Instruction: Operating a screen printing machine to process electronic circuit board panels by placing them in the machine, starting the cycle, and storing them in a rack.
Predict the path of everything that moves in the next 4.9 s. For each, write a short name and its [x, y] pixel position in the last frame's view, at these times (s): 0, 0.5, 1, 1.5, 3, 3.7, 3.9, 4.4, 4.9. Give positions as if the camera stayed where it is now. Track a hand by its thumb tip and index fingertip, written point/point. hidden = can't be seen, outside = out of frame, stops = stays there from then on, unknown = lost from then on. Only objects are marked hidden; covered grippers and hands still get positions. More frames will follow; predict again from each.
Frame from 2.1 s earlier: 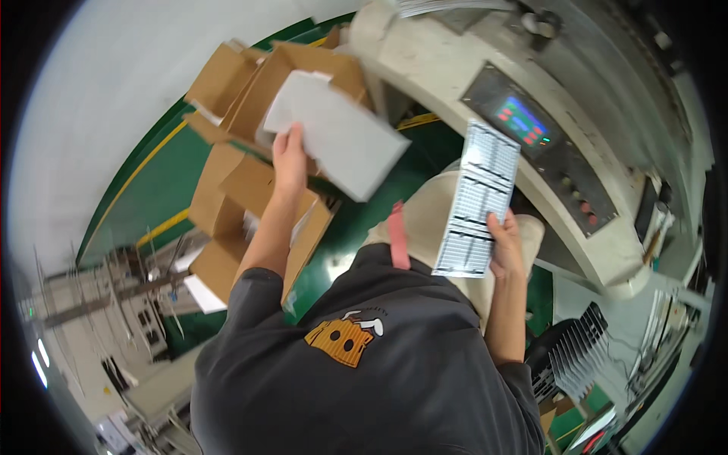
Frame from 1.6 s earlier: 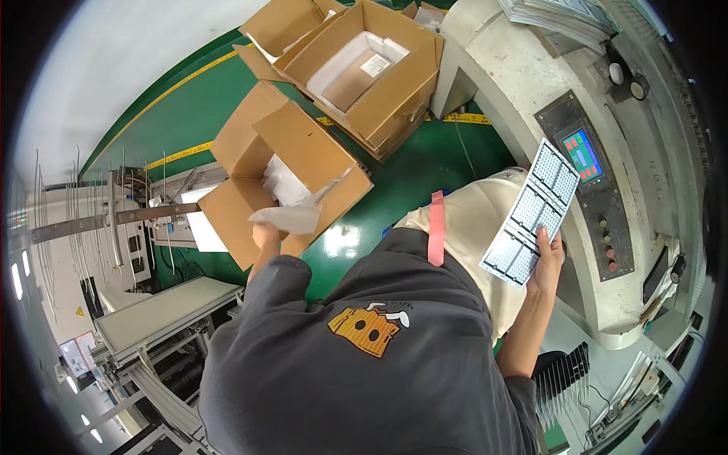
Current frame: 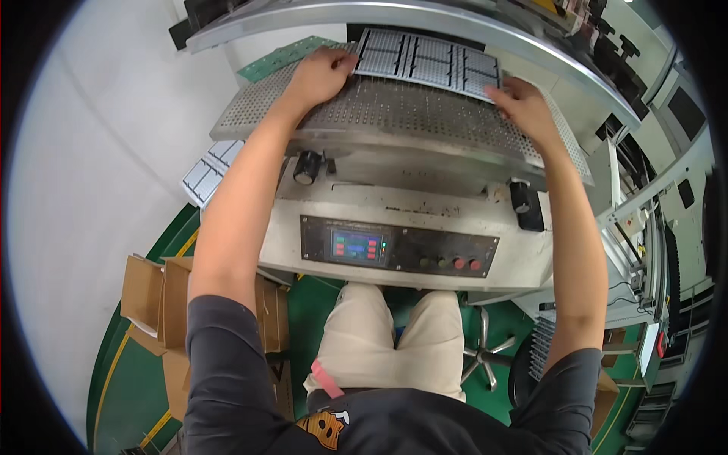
left hand: [358, 59]/[351, 59] [355, 66]/[345, 65] [354, 68]/[341, 71] [287, 205]/[281, 192] [337, 256]/[329, 260] [334, 264]/[324, 266] [334, 265]/[324, 266] [333, 265]/[322, 268] [336, 258]/[326, 261]
right hand: [490, 87]/[497, 85] [474, 83]/[489, 79] [473, 83]/[485, 71] [515, 216]/[516, 201] [388, 326]/[378, 306] [406, 303]/[410, 302] [402, 300]/[406, 298] [401, 302]/[403, 295] [405, 299]/[409, 300]

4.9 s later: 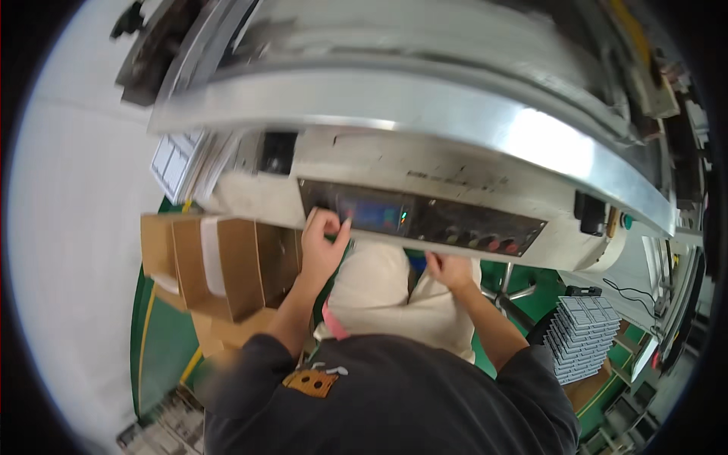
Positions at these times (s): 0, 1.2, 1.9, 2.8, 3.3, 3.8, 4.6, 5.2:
left hand: [347, 221]/[335, 226] [341, 253]/[334, 236] [340, 235]/[331, 237] unknown
right hand: [427, 255]/[431, 254] [434, 269]/[440, 260] [440, 267]/[445, 266] [430, 258]/[438, 259] stops

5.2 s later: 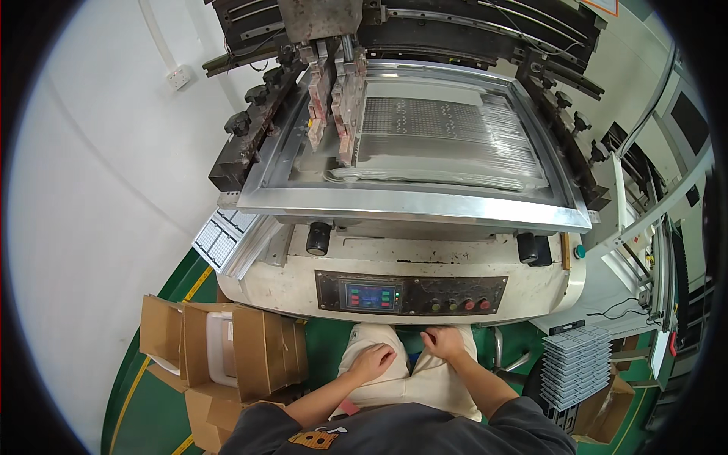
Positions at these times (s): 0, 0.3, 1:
right hand: [422, 335]/[429, 338] [422, 335]/[428, 337] [414, 344]/[413, 335]

